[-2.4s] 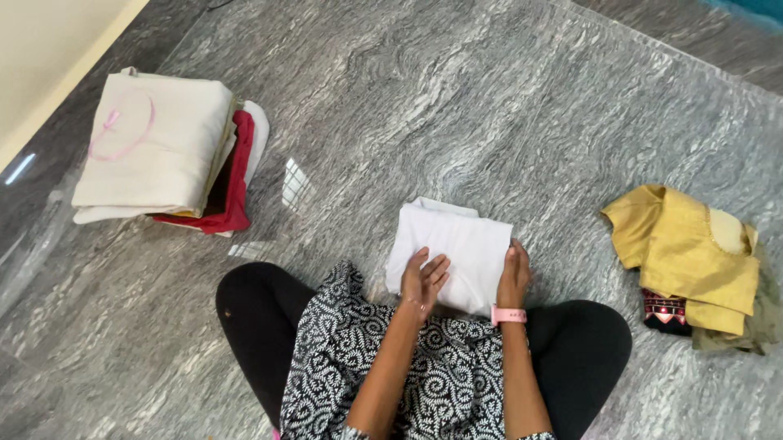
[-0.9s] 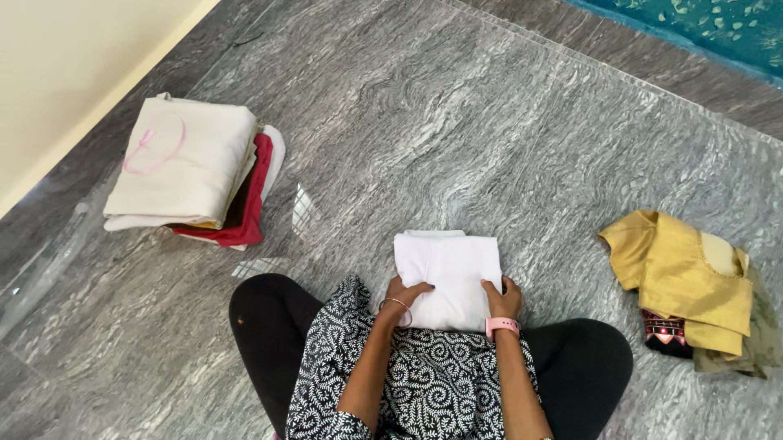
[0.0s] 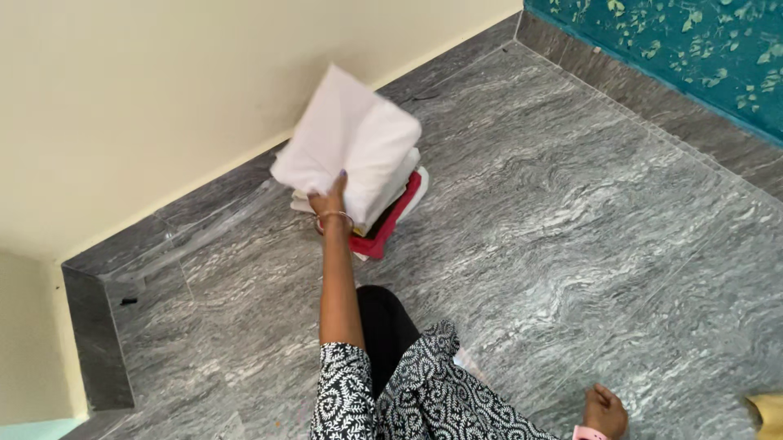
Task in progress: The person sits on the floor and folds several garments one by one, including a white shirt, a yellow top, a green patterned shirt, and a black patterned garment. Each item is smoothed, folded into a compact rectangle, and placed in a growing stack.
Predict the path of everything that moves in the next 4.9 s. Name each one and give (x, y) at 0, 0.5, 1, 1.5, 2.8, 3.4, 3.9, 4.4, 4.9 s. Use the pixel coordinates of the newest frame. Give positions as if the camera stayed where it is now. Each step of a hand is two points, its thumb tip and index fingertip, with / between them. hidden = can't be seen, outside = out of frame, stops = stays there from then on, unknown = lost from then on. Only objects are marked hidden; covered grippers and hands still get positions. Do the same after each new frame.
folded white shirt: (347, 142) (362, 173) (350, 171) stops
yellow blouse: (768, 416) (768, 416) (768, 416) outside (580, 329) (528, 306) (525, 302) (543, 328) (529, 307)
left hand: (348, 180)/(321, 187) (366, 195)/(316, 217) (459, 277)/(449, 244) (452, 283)/(442, 260) (501, 316)/(502, 298) (451, 278)/(456, 283) (509, 324)/(484, 282) (519, 351)/(499, 305) (475, 257)/(464, 246)
right hand: (589, 377)/(596, 374) (587, 374)/(599, 368) (774, 433)/outside outside (587, 389)/(608, 384) (576, 378)/(583, 369) (572, 383)/(577, 373) (563, 373)/(575, 370) (578, 382)/(591, 384)

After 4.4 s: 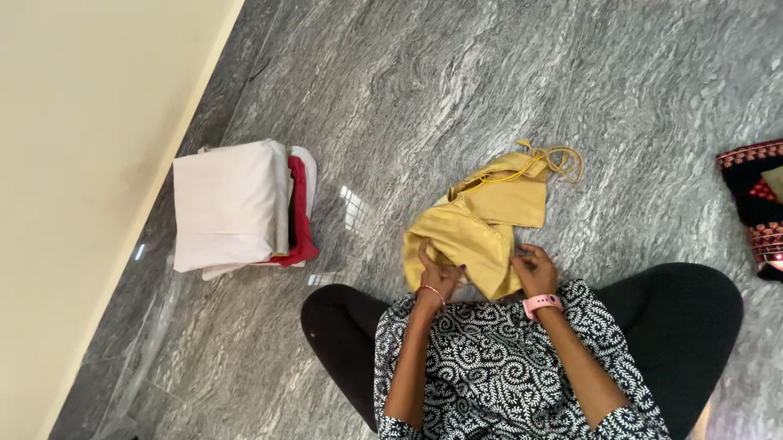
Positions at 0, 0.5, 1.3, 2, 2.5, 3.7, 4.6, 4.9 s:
yellow blouse: (480, 229) (456, 221) (467, 230) (496, 232) (498, 233) (498, 228) (488, 227) (490, 227)
left hand: (463, 268)/(427, 238) (375, 215)/(366, 207) (402, 249)/(368, 235) (413, 247)/(400, 221) (389, 238)/(383, 231) (523, 157)/(526, 137) (491, 150)/(495, 121) (481, 157)/(483, 142)
right hand: (512, 258)/(521, 248) (527, 257)/(536, 253) (529, 266)/(525, 241) (582, 225)/(593, 217) (594, 232)/(611, 225) (511, 245)/(542, 205) stops

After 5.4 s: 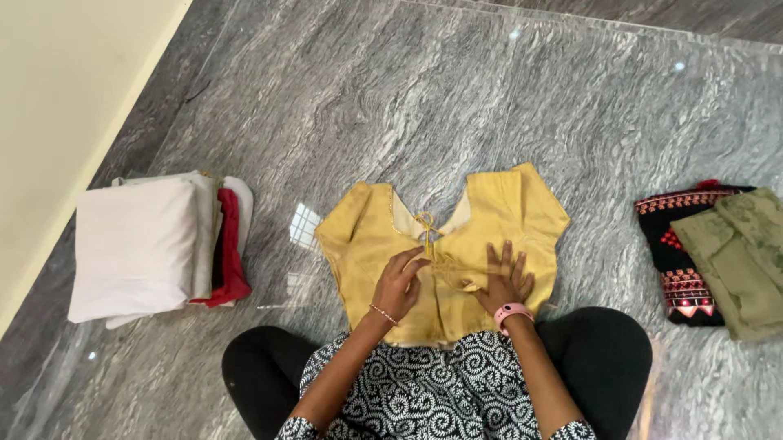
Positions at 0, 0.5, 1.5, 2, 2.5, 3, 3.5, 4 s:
yellow blouse: (440, 263) (443, 269) (442, 267) (449, 268) (442, 268) (441, 270) (444, 260) (469, 257)
left hand: (412, 274)/(422, 262) (368, 278)/(353, 255) (341, 265)/(331, 257) (339, 267)/(322, 260) (345, 275)/(339, 250) (349, 273)/(316, 258) (360, 275)/(344, 266) (400, 271)/(395, 242)
right hand: (466, 287)/(490, 246) (523, 285)/(518, 260) (553, 264)/(558, 261) (569, 265)/(574, 264) (545, 270)/(566, 243) (538, 268)/(571, 242) (540, 262)/(550, 247) (527, 262)/(546, 247)

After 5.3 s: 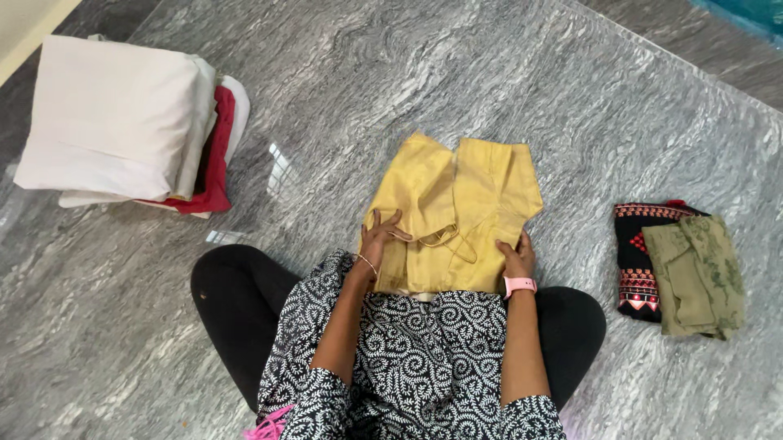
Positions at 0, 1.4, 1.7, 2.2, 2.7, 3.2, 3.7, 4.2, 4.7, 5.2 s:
yellow blouse: (453, 214) (426, 206) (424, 208) (421, 201) (417, 204) (418, 205) (413, 210) (417, 213) (425, 219) (432, 224)
left hand: (391, 228)/(411, 235) (421, 259)/(411, 217) (418, 239)/(410, 210) (442, 227)/(438, 208) (433, 220)/(430, 204) (365, 216)/(363, 211) (367, 239)/(369, 215) (373, 233)/(405, 221) (388, 229)/(384, 231) (390, 225)/(375, 225)
right hand: (496, 240)/(515, 221) (444, 264)/(418, 244) (441, 270)/(423, 235) (440, 259)/(432, 249) (463, 292)/(469, 279) (407, 271)/(412, 260) (457, 259)/(446, 230) (458, 259)/(440, 226) (456, 241)/(461, 237) (464, 246)/(471, 239)

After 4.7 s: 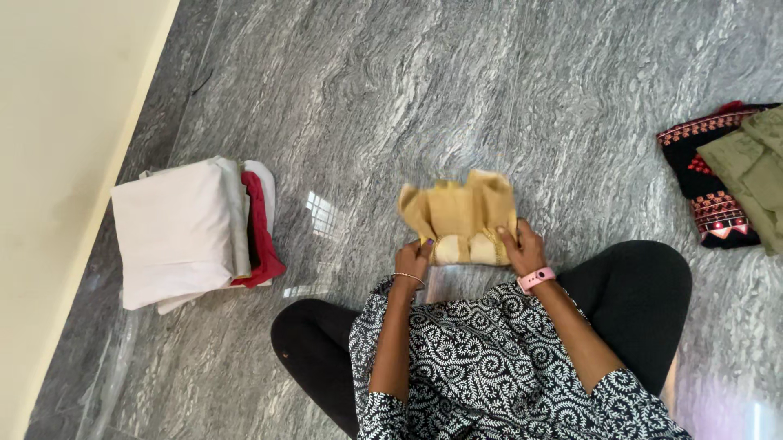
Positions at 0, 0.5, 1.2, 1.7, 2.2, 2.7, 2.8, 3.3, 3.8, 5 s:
yellow blouse: (462, 220) (470, 222) (459, 227) (451, 240) (408, 264) (72, 253) (115, 256) (191, 231) stops
green patterned shirt: (752, 171) (752, 171) (752, 171) (752, 171) (752, 171) (752, 171) (752, 171) (752, 171) (778, 170) (427, 216)
left hand: (431, 241)/(429, 243) (430, 237)/(417, 241) (440, 256)/(428, 229) (430, 231)/(393, 233) (421, 241)/(422, 237) (146, 232)/(150, 234) (172, 240)/(171, 243) (337, 268)/(301, 259) (358, 259)/(349, 248) (387, 257)/(380, 247)
right hand: (500, 231)/(505, 225) (510, 232)/(516, 223) (494, 241)/(502, 217) (494, 236)/(513, 210) (490, 224)/(494, 210) (492, 234)/(497, 220) (488, 233)/(492, 219) (625, 201)/(629, 187) (738, 238)/(774, 199) (529, 398)/(490, 351)

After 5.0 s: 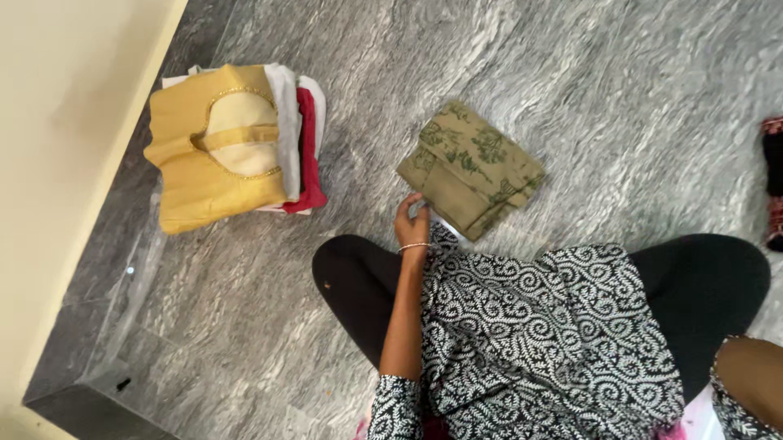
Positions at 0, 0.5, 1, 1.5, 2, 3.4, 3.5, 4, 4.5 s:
green patterned shirt: (471, 169) (471, 169) (470, 163) (493, 187) (498, 183) (535, 184) (530, 182) (542, 180) (518, 181)
left hand: (425, 208)/(419, 196) (435, 210)/(427, 198) (473, 199)/(451, 176) (477, 238)/(481, 190) (488, 211)/(463, 180) (507, 226)/(510, 187) (507, 225)/(514, 187) (504, 207)/(507, 184) (364, 205)/(359, 199)
right hand: (654, 412)/(622, 350) (680, 375)/(667, 345) (687, 207)/(680, 196) (528, 226)/(541, 193) (512, 223)/(528, 186) (538, 206)/(565, 176) (518, 215)/(541, 180) (569, 206)/(582, 183) (595, 198)/(610, 179)

